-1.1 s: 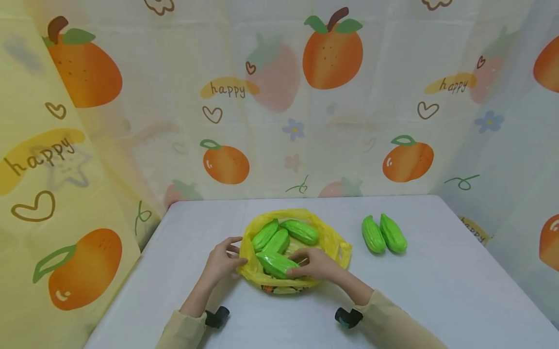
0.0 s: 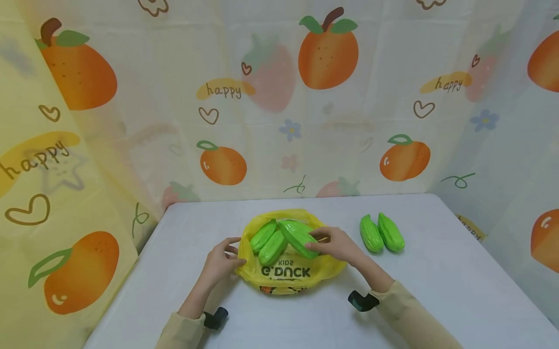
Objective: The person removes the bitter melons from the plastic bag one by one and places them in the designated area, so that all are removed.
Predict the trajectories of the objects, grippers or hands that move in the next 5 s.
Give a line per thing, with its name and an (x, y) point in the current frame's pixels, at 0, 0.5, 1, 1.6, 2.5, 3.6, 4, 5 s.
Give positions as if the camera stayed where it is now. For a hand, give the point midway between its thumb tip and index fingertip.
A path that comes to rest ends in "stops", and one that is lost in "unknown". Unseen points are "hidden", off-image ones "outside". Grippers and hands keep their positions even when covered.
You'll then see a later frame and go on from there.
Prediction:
green bitter melon: (299, 239) (310, 233) (326, 226) (344, 220) (376, 216) (406, 219) (414, 223) (414, 232)
right hand: (302, 240) (312, 234) (328, 227) (345, 221) (378, 217) (408, 223) (417, 226) (416, 233)

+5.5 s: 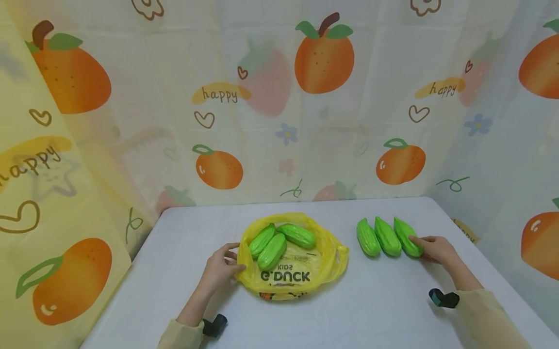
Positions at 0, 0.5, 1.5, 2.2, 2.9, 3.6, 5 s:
right hand: (411, 238) (410, 237) (409, 235) (419, 231) (413, 222) (387, 214) (336, 214)

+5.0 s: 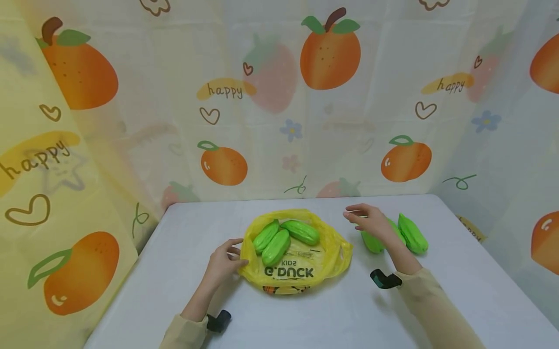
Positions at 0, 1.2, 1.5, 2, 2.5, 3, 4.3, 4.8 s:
right hand: (340, 211) (308, 215) (302, 217) (299, 225) (297, 230) (296, 234) (300, 237) (304, 236)

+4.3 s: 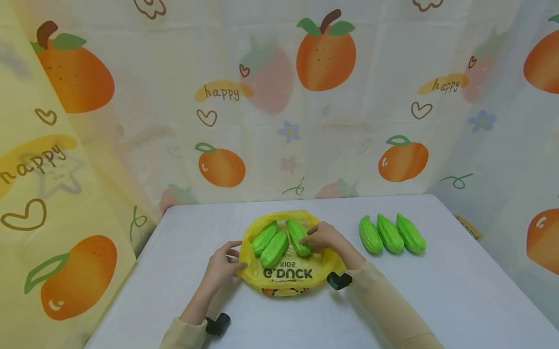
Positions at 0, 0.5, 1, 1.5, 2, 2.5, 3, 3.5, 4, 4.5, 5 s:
green bitter melon: (299, 238) (301, 236) (308, 234) (320, 233) (332, 234) (349, 241) (368, 251) (379, 261) (386, 273) (388, 278) (388, 279)
right hand: (298, 237) (302, 237) (309, 236) (321, 235) (334, 236) (352, 243) (369, 253) (381, 263) (389, 273) (391, 279) (390, 279)

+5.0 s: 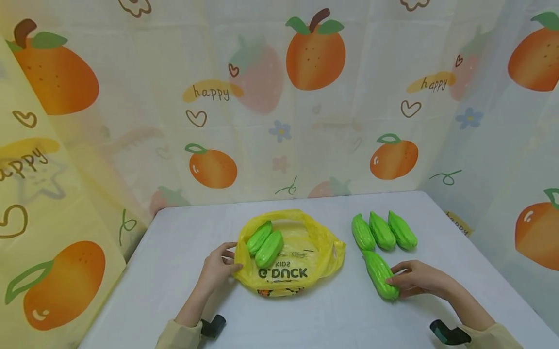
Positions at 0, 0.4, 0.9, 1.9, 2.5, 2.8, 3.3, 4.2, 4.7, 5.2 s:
right hand: (383, 276) (382, 275) (380, 275) (377, 275) (378, 274) (380, 274) (385, 261) (340, 221) (307, 217) (289, 218)

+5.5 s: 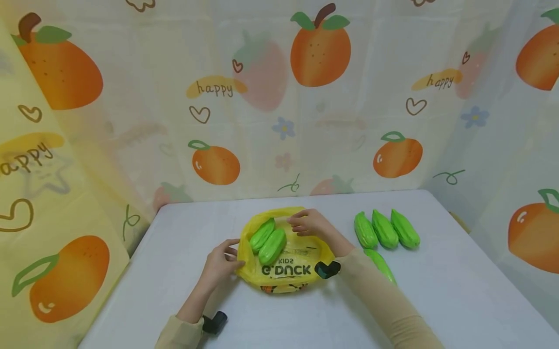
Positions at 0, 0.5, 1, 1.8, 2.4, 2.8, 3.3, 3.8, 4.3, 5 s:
green bitter melon: (273, 246) (273, 246) (272, 247) (272, 249) (272, 249) (276, 247) (279, 244) (286, 240) (294, 236) (310, 232)
right hand: (286, 220) (280, 229) (275, 237) (270, 244) (273, 239) (275, 237) (276, 233) (283, 228) (291, 225) (308, 222)

